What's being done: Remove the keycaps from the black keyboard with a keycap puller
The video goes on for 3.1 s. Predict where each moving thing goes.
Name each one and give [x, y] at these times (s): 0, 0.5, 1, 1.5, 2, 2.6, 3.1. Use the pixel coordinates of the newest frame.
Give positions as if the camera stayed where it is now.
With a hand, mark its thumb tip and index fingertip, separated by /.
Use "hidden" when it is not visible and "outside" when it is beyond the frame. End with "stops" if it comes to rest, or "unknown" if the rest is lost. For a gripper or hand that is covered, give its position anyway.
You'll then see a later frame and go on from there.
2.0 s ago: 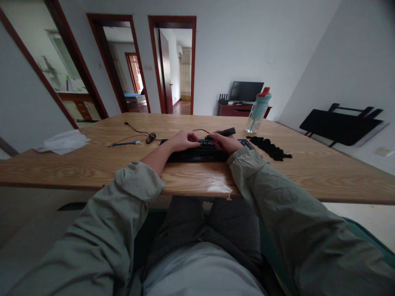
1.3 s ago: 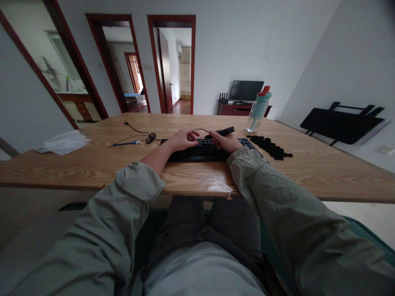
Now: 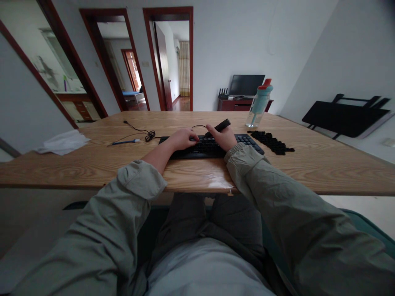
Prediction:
black keycap puller: [218, 129] [217, 129] [213, 134] [210, 140] [207, 147] [209, 132] [205, 126]
right hand: [206, 126]/[211, 134] [205, 128]/[209, 132] [202, 135]/[210, 141] [200, 141]/[207, 143] [200, 146]/[203, 145] [199, 136]/[203, 138] [199, 132]/[202, 135]

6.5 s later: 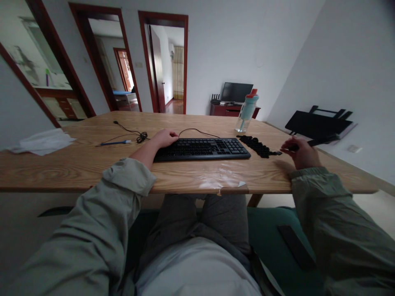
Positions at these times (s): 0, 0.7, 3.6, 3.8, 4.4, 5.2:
black keycap puller: hidden [306, 146] [321, 147] [317, 147] [309, 147] [306, 146]
black keycap: hidden [279, 153] [288, 163] [284, 161] [273, 156] [271, 155]

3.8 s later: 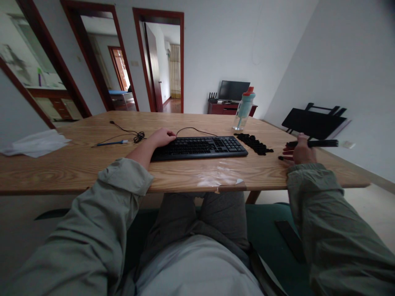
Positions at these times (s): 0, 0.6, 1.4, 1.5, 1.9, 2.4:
black keycap puller: [313, 144] [305, 144] [302, 143] [303, 142] [253, 125] [202, 129]
black keycap: [280, 158] [270, 154] [268, 152] [268, 152] hidden hidden
left hand: [175, 138]/[176, 139] [175, 138]/[177, 139] [176, 139]/[177, 139] [175, 138]/[176, 139] [165, 138]/[165, 140] [173, 138]/[171, 139]

